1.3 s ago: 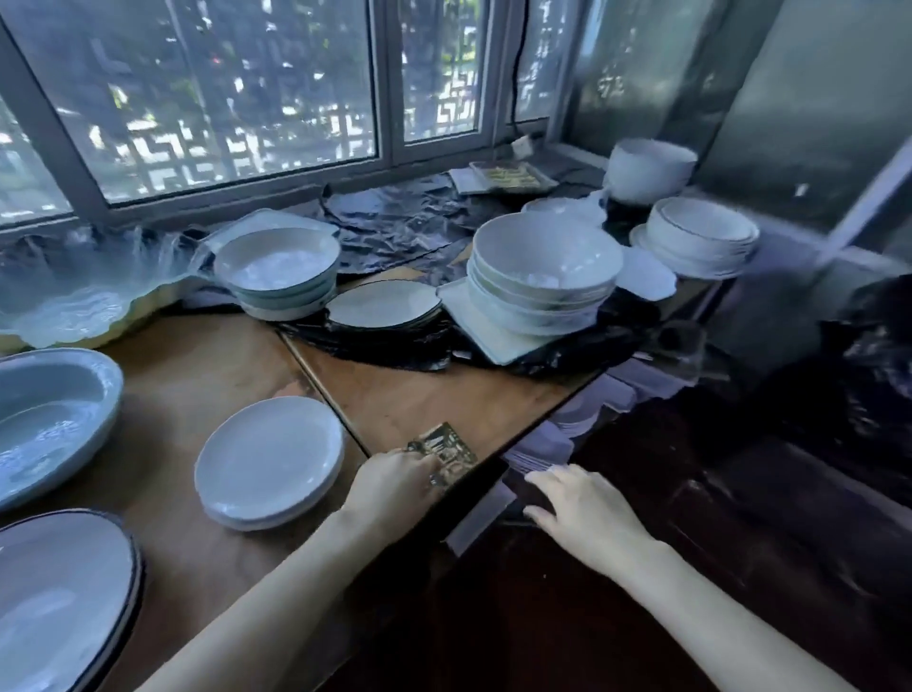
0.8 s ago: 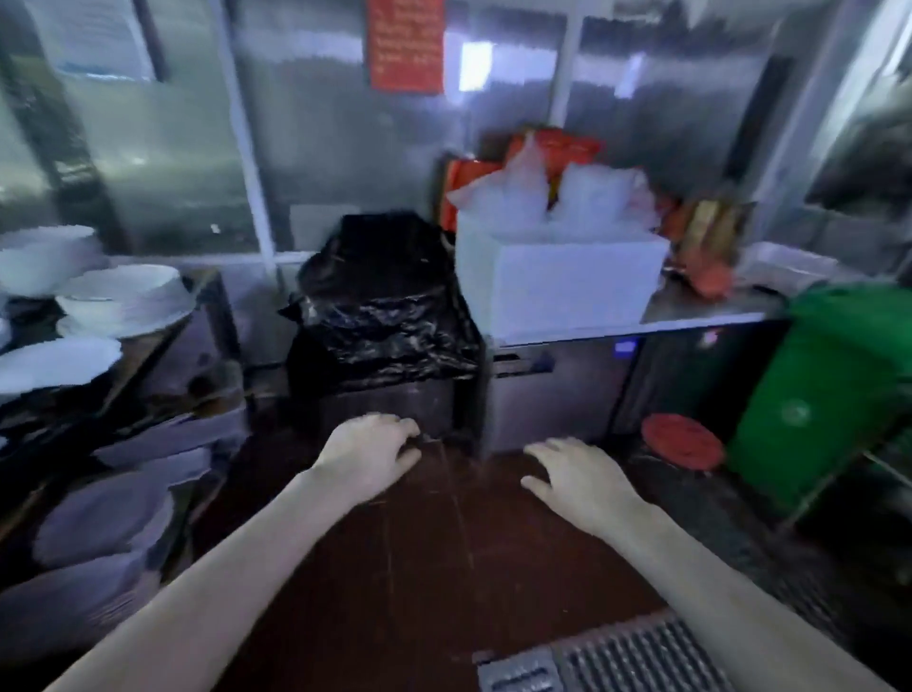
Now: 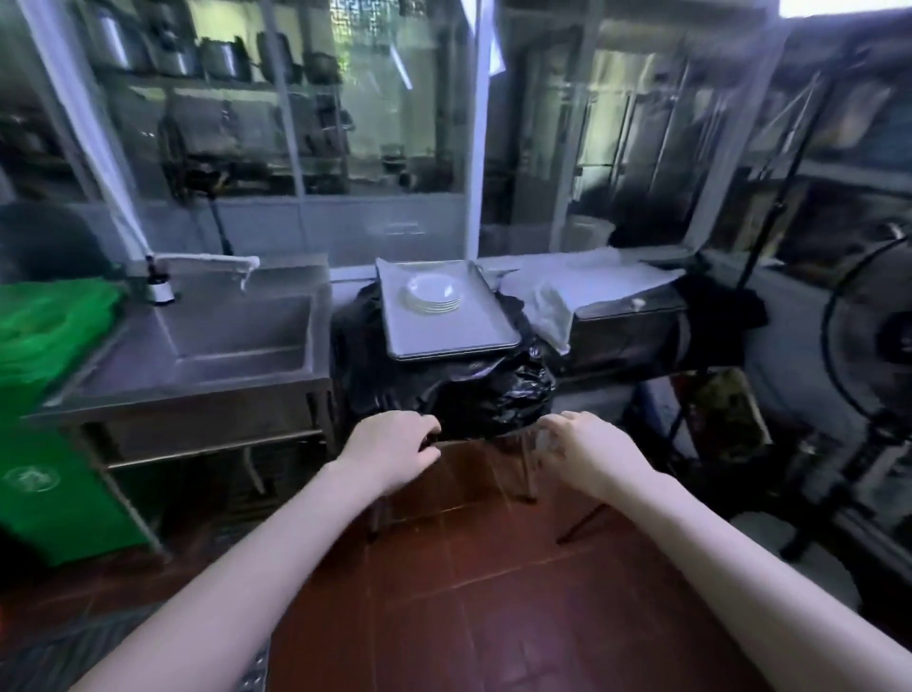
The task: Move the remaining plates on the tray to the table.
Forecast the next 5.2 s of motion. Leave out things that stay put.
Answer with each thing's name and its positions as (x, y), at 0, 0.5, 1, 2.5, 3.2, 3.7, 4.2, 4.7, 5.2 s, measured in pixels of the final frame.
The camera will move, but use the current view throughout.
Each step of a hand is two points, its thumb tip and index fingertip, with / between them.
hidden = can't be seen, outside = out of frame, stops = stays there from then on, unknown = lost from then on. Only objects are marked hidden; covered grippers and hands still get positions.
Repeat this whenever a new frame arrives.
stack of small white plates: (433, 291) (433, 291) (433, 291) (436, 295) (531, 299) (771, 455) outside hidden hidden
left hand: (440, 444)/(443, 425) (482, 322)/(482, 317) (447, 283)/(445, 281) (428, 285)/(415, 294) (523, 290)/(512, 286) (779, 421)/(787, 421) outside unknown
right hand: (536, 448)/(533, 423) (540, 328)/(541, 320) (483, 283)/(483, 276) (444, 288)/(458, 293) (544, 295)/(556, 301) (788, 460)/(811, 478) outside unknown

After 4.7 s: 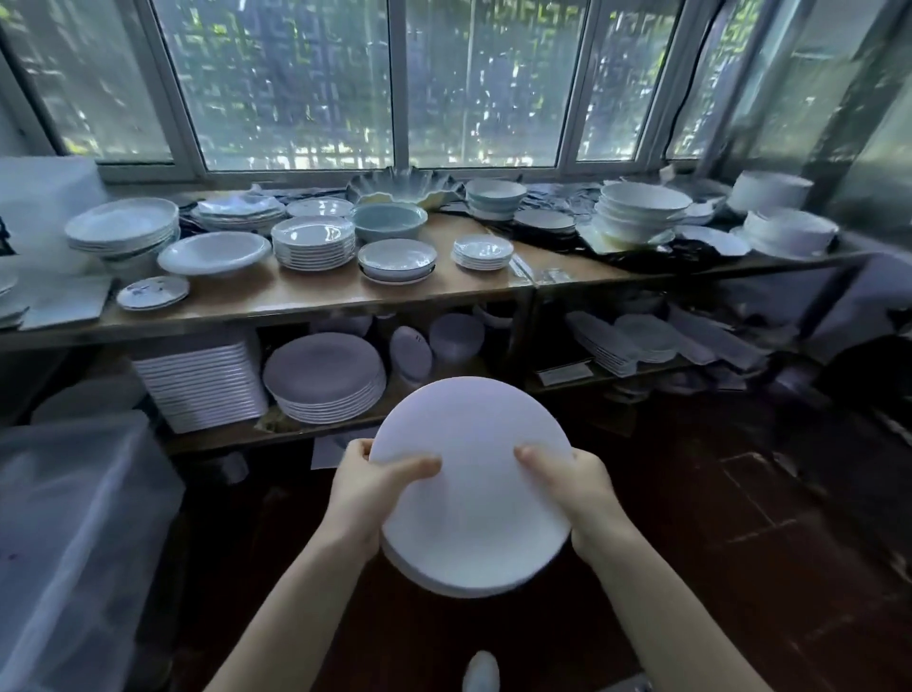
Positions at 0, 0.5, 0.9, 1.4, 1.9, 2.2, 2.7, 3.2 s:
stack of small white plates: (472, 484) (527, 288) (525, 250) (507, 220) (488, 220) stops
left hand: (444, 466)/(397, 446) (506, 285)/(479, 283) (510, 252)/(486, 252) (496, 221)/(476, 228) (477, 226)/(461, 232) (476, 231)/(460, 237) stops
right hand: (515, 450)/(518, 460) (545, 286)/(550, 296) (539, 249)/(543, 262) (518, 226)/(522, 230) (494, 228)/(497, 232) (495, 230)/(498, 230) (494, 231)/(498, 232) (494, 231)/(498, 237)

